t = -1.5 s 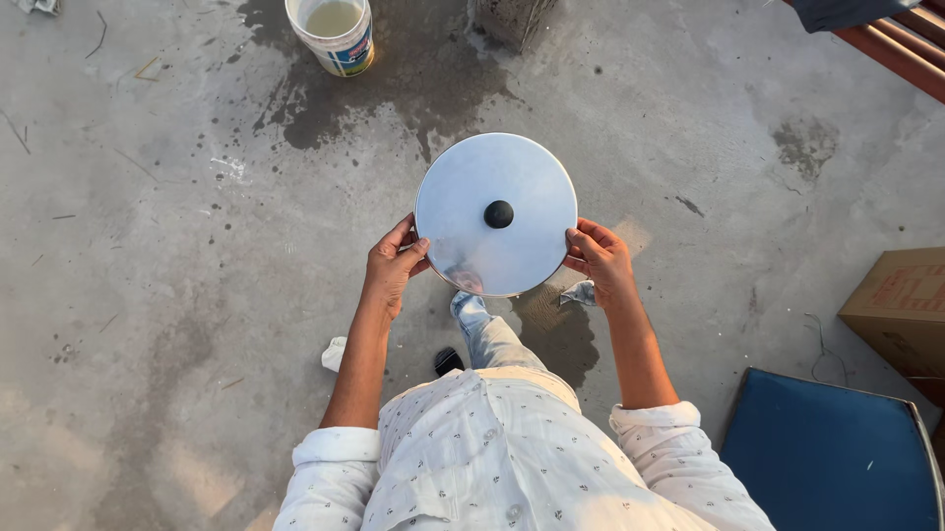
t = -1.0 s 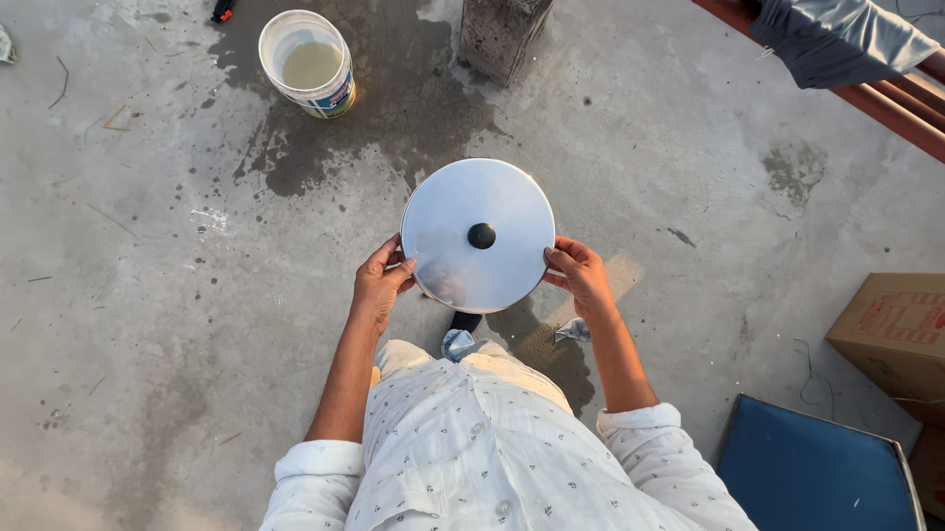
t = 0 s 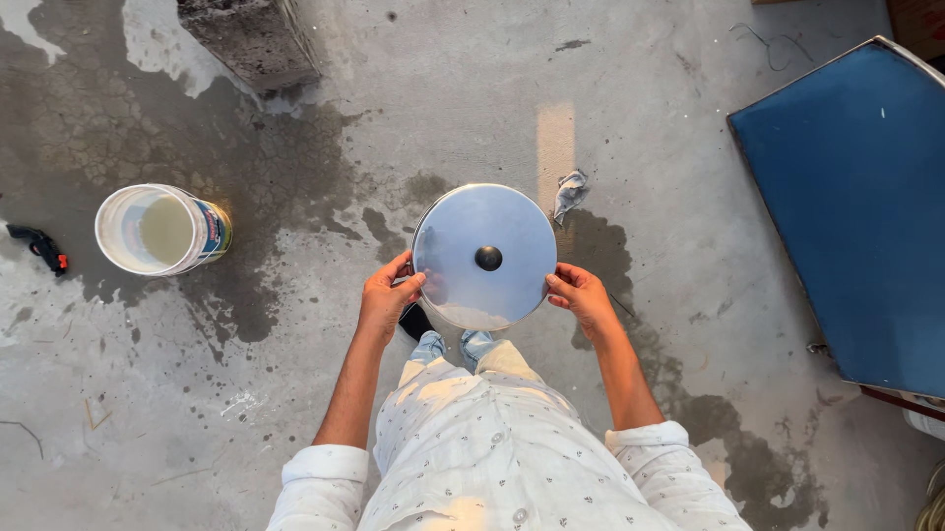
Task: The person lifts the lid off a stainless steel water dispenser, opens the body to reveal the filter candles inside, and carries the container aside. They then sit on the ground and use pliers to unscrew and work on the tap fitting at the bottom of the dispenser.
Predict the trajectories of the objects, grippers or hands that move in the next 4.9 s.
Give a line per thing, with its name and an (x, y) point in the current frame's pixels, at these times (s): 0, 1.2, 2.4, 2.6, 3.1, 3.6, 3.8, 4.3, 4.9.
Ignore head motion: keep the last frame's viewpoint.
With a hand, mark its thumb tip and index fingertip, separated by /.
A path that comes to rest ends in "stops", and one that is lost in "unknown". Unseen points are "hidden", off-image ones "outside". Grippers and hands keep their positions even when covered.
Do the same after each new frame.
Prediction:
round steel lid with black knob: (484, 257) (458, 191) (445, 195) (445, 195) (445, 195) (445, 195) (445, 195) (445, 195) hidden
left hand: (422, 276)/(416, 251) (430, 189)/(421, 177) (439, 158)/(415, 139) (456, 152)/(433, 121) (532, 215)/(508, 155) (689, 342)/(698, 269) (772, 393)/(798, 320) (883, 494)/(937, 446) outside
right hand: (550, 275)/(547, 267) (484, 194)/(484, 191) (473, 154)/(486, 149) (489, 145)/(508, 127) (551, 205)/(597, 168) (724, 336)/(792, 330) (805, 398)/(872, 403) outside outside

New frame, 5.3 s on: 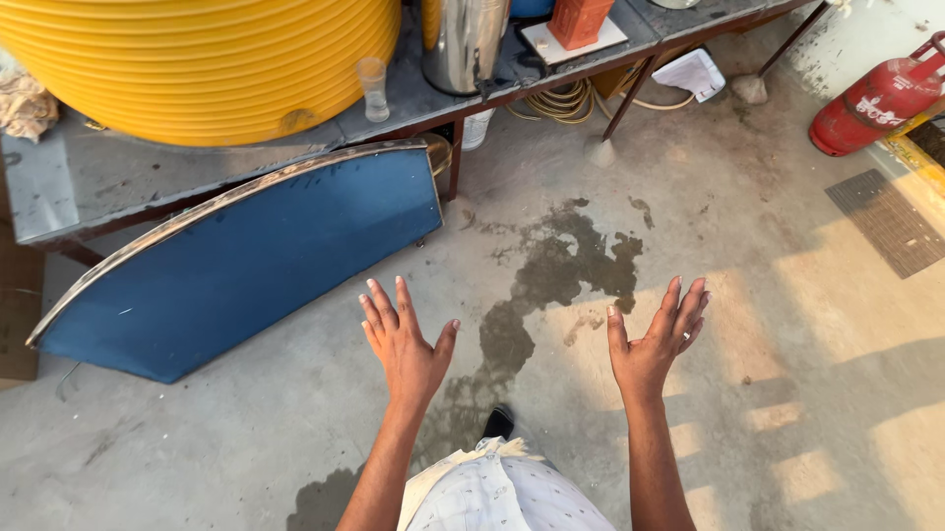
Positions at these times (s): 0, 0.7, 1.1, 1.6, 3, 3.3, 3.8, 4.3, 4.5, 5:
left hand: (456, 324)/(398, 279) (453, 162)/(396, 129) (443, 44)/(400, 33) (450, 0)/outside outside outside outside (402, 28)/(407, 30) (412, 11)/(397, 14) (396, 19)/(420, 15)
right hand: (608, 311)/(677, 283) (588, 83)/(633, 30) outside outside outside outside outside outside outside outside

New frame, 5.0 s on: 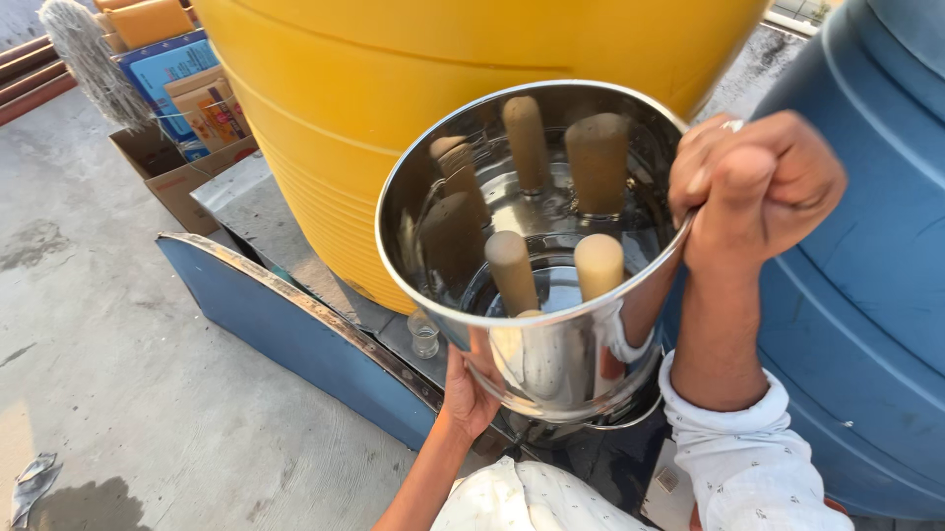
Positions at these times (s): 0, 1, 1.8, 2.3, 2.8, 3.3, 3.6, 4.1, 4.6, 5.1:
steel chamber with filter candles: (539, 258) (264, 405) outside outside outside outside outside hidden hidden hidden
left hand: (453, 342)/(479, 363) outside outside outside outside outside outside unknown
right hand: (755, 174)/(717, 180) outside/(279, 501) outside outside unknown

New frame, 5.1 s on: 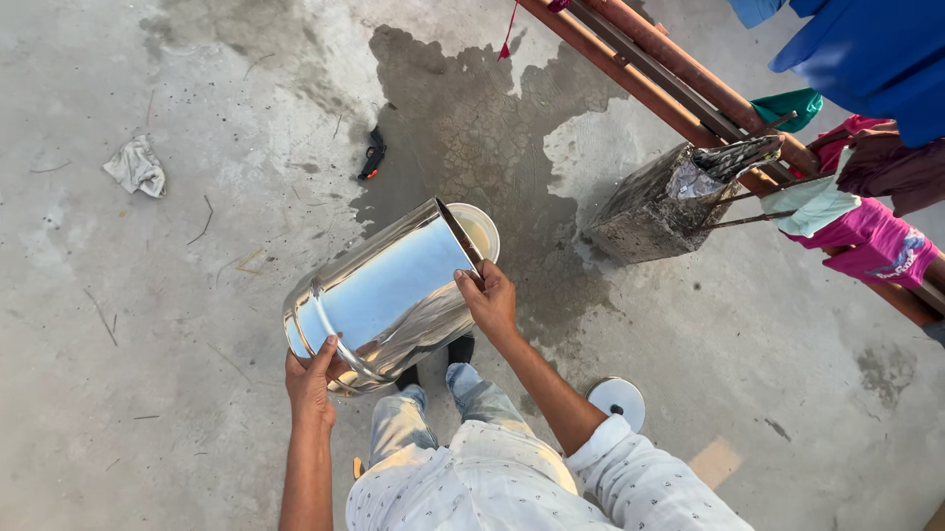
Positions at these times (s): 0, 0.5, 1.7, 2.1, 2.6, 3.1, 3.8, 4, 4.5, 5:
steel chamber with filter candles: (384, 298) (372, 229) (353, 191) (322, 174) (372, 87) (394, 37) outside outside (434, 162) (560, 324)
left hand: (339, 340)/(320, 331) (315, 270)/(279, 230) (326, 248)/(241, 182) (311, 241)/(208, 160) (402, 171)/(337, 37) (506, 116)/outside (542, 86)/outside (519, 86)/outside (353, 180)/(316, 137) (480, 287)/(480, 287)
right hand: (459, 269)/(470, 283) (480, 234)/(475, 252) (480, 220)/(464, 221) (463, 212)/(448, 206) (508, 190)/(486, 181) (525, 170)/(502, 168) (520, 153)/(498, 155) (530, 162)/(505, 158) (540, 200)/(537, 221) (508, 331)/(525, 327)

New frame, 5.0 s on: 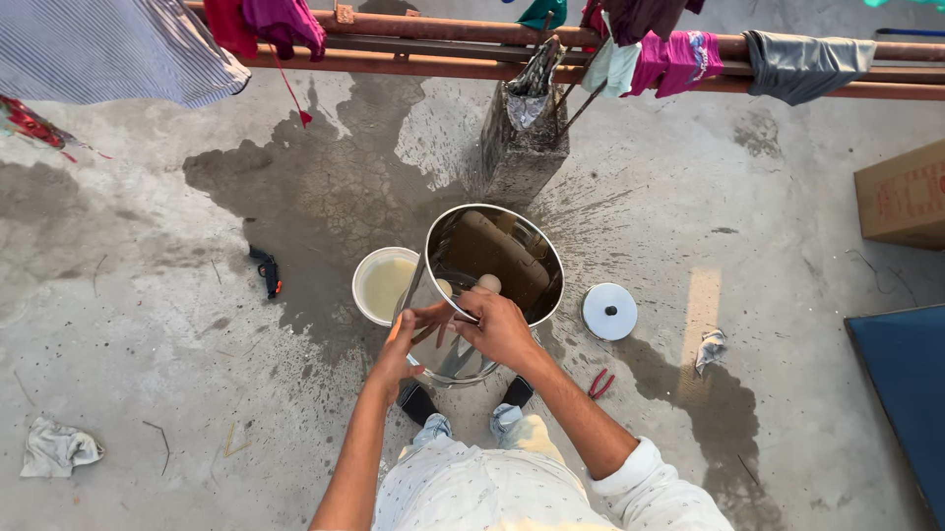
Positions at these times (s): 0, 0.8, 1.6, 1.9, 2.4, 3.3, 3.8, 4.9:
steel chamber with filter candles: (481, 291) (575, 303) (579, 309) (569, 318) (560, 310) (561, 303) (567, 296) (567, 296)
left hand: (407, 311)/(412, 310) (562, 326)/(553, 317) (571, 303)/(568, 300) (562, 306)/(561, 299) (556, 297)/(552, 290) (571, 294)/(557, 274) (646, 398)/(660, 352) outside
right hand: (452, 327)/(462, 314) (648, 325)/(672, 311) (628, 336)/(616, 340) (609, 339)/(602, 339) (591, 327)/(586, 327) (592, 318)/(594, 320) (721, 430)/(722, 427) outside

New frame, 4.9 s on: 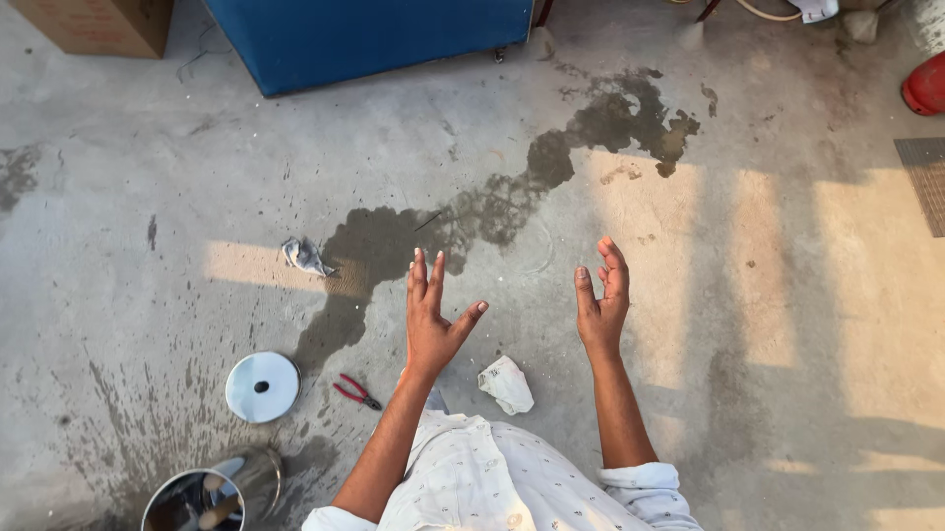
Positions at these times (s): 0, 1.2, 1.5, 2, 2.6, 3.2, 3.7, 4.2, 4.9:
left hand: (486, 307)/(442, 254) outside outside outside outside outside outside outside outside
right hand: (581, 267)/(599, 244) outside outside outside outside outside outside outside outside

